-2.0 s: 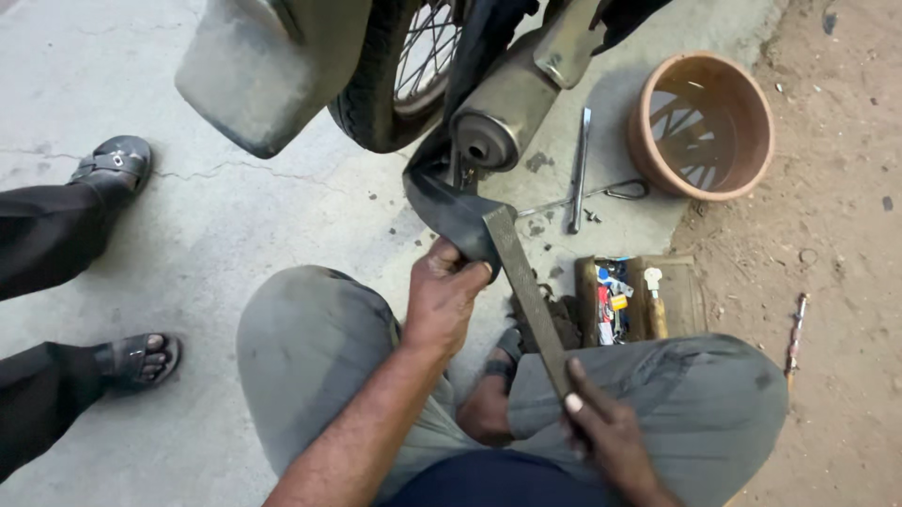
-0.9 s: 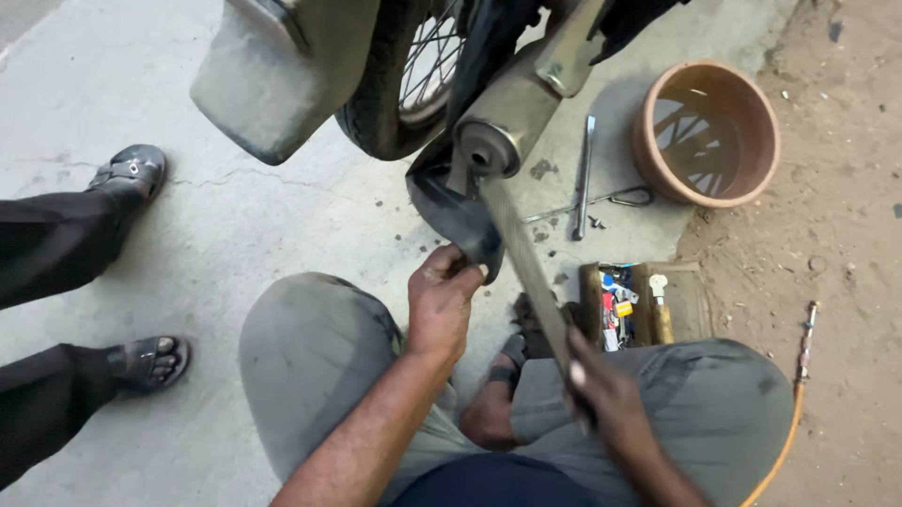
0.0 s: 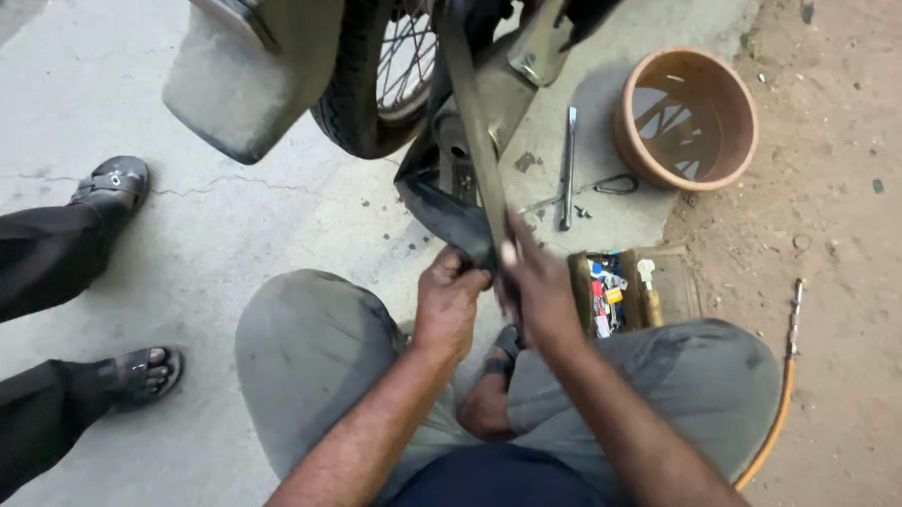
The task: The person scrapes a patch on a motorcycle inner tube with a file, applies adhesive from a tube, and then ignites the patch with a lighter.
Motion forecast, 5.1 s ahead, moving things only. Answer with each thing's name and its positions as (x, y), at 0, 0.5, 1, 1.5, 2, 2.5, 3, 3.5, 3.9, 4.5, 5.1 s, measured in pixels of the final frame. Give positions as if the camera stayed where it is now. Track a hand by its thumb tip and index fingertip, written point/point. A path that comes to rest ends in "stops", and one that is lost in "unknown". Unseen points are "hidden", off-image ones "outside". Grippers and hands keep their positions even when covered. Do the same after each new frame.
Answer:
long flat metal file: (476, 138) (497, 236) (514, 302) (521, 294) (517, 234) (490, 126) (481, 102) (473, 147) (528, 323) stops
left hand: (486, 275)/(487, 251) (485, 273)/(488, 250) (476, 262)/(480, 246) (474, 266)/(478, 242) (475, 270)/(477, 245) (477, 270)/(480, 245) (483, 273)/(490, 248) (481, 271)/(482, 249) (478, 267)/(481, 240) stops
right hand: (513, 271)/(516, 237) (526, 320)/(530, 282) (542, 363)/(542, 328) (559, 351)/(560, 308) (553, 320)/(552, 282) (534, 278)/(534, 241) (519, 263)/(523, 224) (514, 275)/(514, 241) (552, 374)/(550, 334) (554, 371)/(553, 334) (559, 376)/(560, 339)

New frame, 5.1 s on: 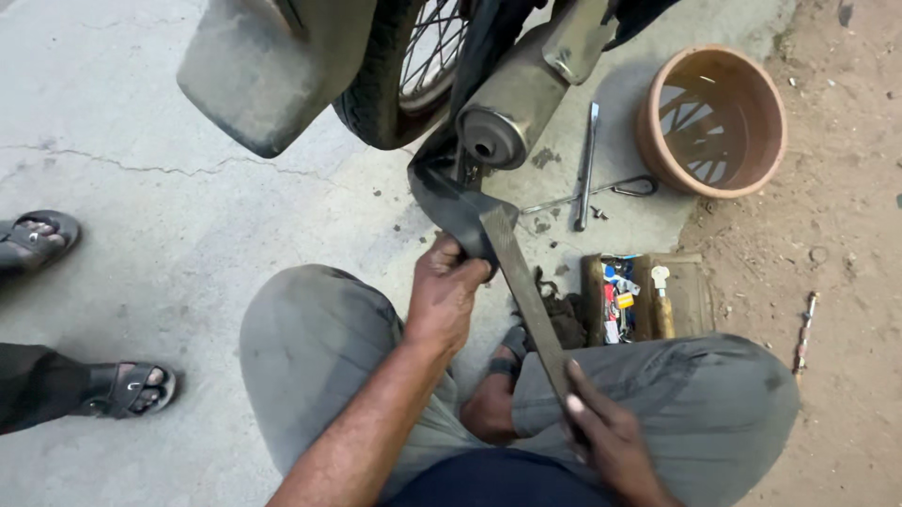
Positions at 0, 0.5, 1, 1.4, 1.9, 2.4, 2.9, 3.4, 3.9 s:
long flat metal file: (540, 324) (540, 305) (535, 215) (494, 98) (508, 197) (525, 291) (544, 319) (535, 237) (511, 137)
right hand: (567, 382)/(570, 344) (569, 369)/(568, 329) (561, 312)/(563, 276) (528, 259)/(529, 222) (536, 298)/(539, 259) (548, 367)/(548, 330) (570, 378)/(567, 341) (575, 320)/(579, 278) (545, 273)/(545, 234)

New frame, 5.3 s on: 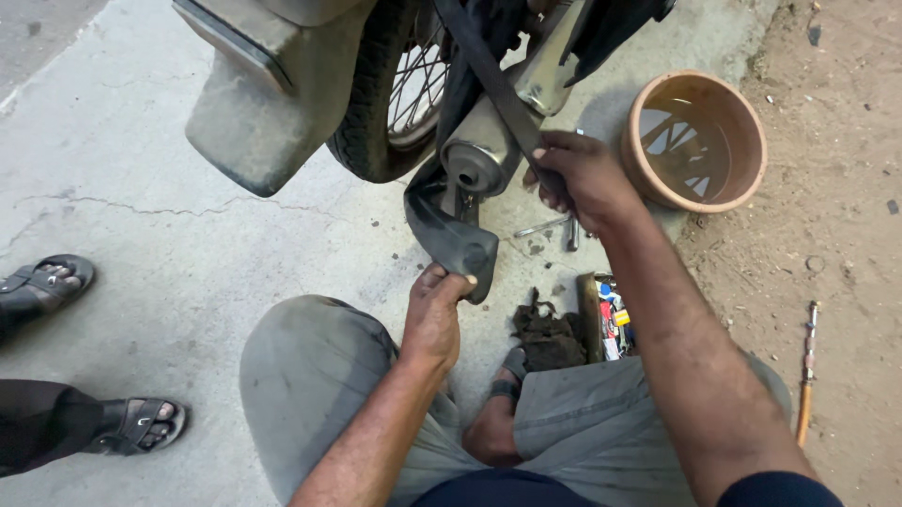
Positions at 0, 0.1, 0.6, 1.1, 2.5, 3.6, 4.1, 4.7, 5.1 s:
long flat metal file: (500, 93) (501, 92) (517, 115) (517, 115) (517, 115) (511, 106) (543, 164) (554, 360) (490, 185)
black rubber inner tube: (443, 234) (444, 233) (445, 238) (455, 242) (450, 243) (440, 238) (438, 231) (442, 254) (446, 254)
left hand: (467, 279)/(471, 270) (463, 275)/(468, 265) (448, 258)/(467, 274) (464, 269)/(467, 298) (465, 278)/(471, 288) (467, 272)/(466, 252) (470, 285)/(463, 250) (485, 312)/(483, 286) (485, 308)/(486, 279)
right hand: (536, 149)/(525, 133) (538, 142)/(537, 118) (521, 265)/(519, 249) (504, 286)/(497, 273) (492, 274)/(486, 273) (551, 190)/(568, 171) (587, 269)/(565, 274) (588, 429)/(584, 384) (543, 316)/(545, 280)

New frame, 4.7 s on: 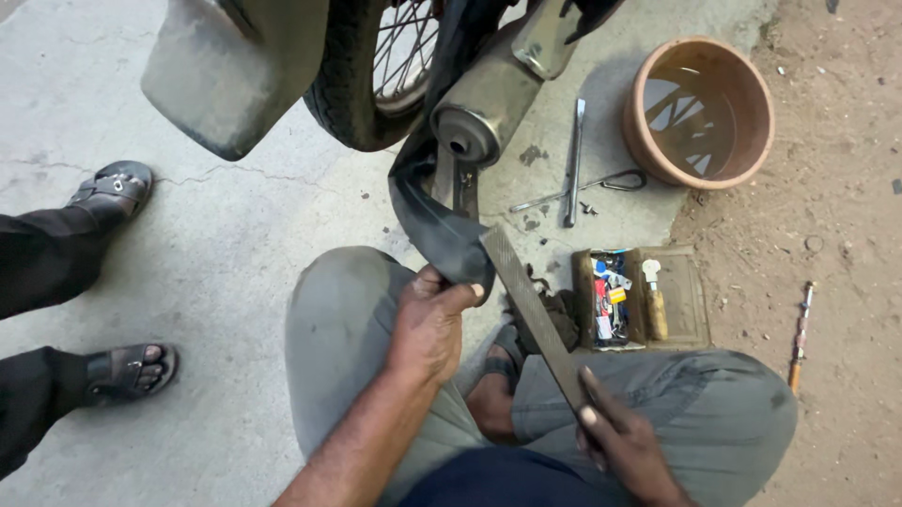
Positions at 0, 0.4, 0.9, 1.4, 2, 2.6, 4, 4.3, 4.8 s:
long flat metal file: (545, 338) (483, 156) (470, 124) (481, 188) (500, 245) (481, 172) (506, 189) (496, 263) (529, 338)
black rubber inner tube: (433, 228) (436, 228) (436, 222) (436, 224) (440, 227) (439, 226) (439, 222) (432, 213) (432, 209)
left hand: (476, 289)/(475, 262) (476, 284)/(477, 255) (486, 283)/(489, 254) (486, 286)/(486, 264) (493, 290)/(495, 264) (491, 293)/(494, 263) (481, 279)/(482, 263) (481, 277)/(483, 261) (476, 277)/(476, 260)
right hand: (578, 406)/(576, 362) (536, 294)/(539, 257) (519, 281)/(524, 243) (521, 313)/(526, 276) (537, 343)/(541, 306) (521, 298)/(524, 262) (547, 308)/(548, 269) (529, 353)/(532, 316) (555, 395)/(553, 356)

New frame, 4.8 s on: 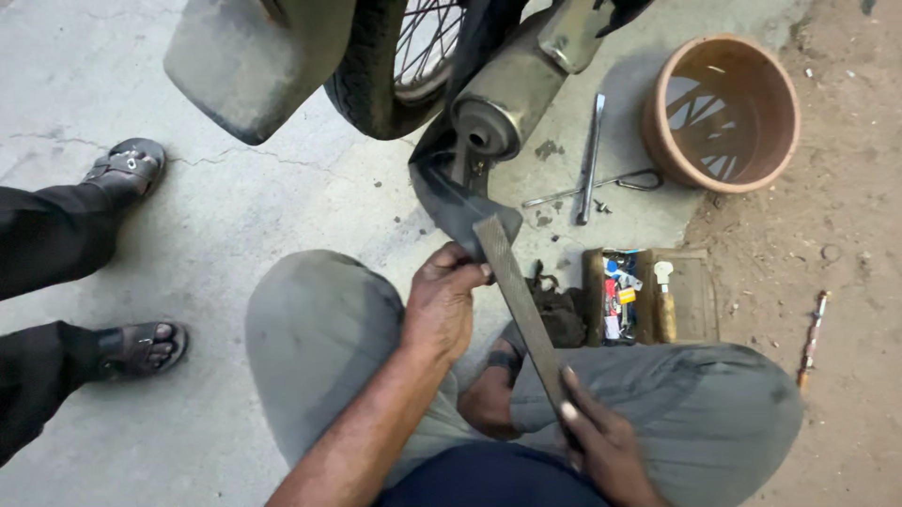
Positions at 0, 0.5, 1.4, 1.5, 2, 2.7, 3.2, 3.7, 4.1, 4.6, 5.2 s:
long flat metal file: (537, 335) (540, 311) (498, 121) (513, 120) (518, 117) (513, 160) (490, 125) (513, 221) (543, 324) (530, 233) (528, 227)
black rubber inner tube: (447, 201) (448, 201) (455, 207) (457, 209) (459, 215) (458, 214) (453, 209) stops
left hand: (488, 272)/(488, 254) (491, 270)/(495, 247) (502, 276)/(505, 255) (499, 275)/(502, 251) (507, 284)/(512, 266) (496, 279)/(500, 253) (498, 277)/(503, 252) (497, 279)/(501, 254) (481, 276)/(484, 245) (485, 277)/(487, 242) (491, 276)/(495, 249)
right hand: (560, 392)/(560, 354) (572, 374)/(572, 338) (532, 275)/(537, 238) (543, 278)/(548, 240) (541, 272)/(543, 240) (549, 283)/(551, 248) (531, 270)/(533, 236) (536, 319)/(537, 281) (571, 377)/(569, 339) (566, 326)/(567, 290) (573, 331)/(579, 294)

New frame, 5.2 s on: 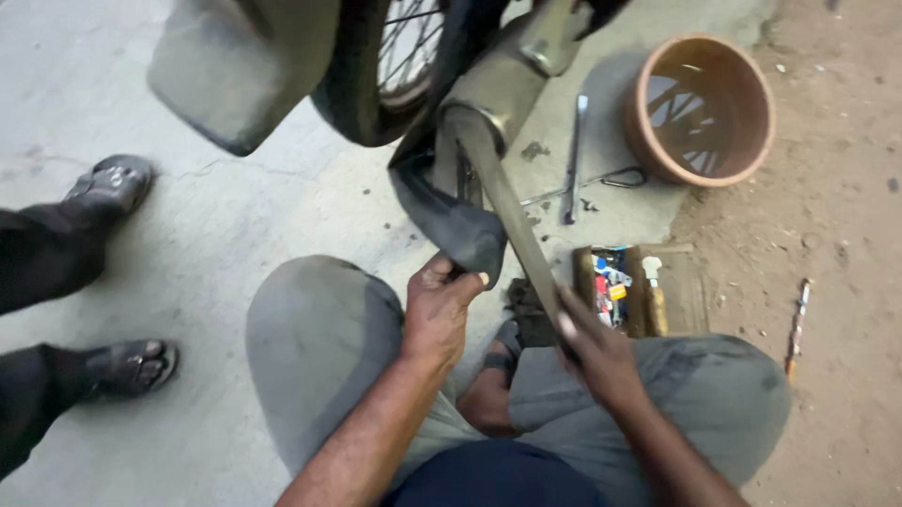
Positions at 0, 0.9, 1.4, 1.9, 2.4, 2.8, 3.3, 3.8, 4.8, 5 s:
long flat metal file: (517, 228) (499, 227) (506, 288) (530, 329) (519, 265) (461, 101) (487, 180) (518, 281) (504, 180) (466, 218)
left hand: (483, 277)/(485, 251) (489, 278)/(490, 245) (477, 279)/(478, 243) (476, 269)/(476, 248) (478, 274)/(479, 247) (487, 270)/(490, 256) (494, 282)/(497, 257) (487, 279)/(492, 252) (461, 248)/(473, 260) (466, 251)/(474, 262)
right hand: (566, 328)/(570, 292) (528, 322)/(528, 285) (539, 370)/(541, 333) (562, 391)/(559, 352) (563, 342)/(563, 304) (513, 255)/(517, 223) (518, 290)/(521, 255) (547, 363)/(547, 326) (502, 271)/(507, 254) (501, 272)/(499, 247)

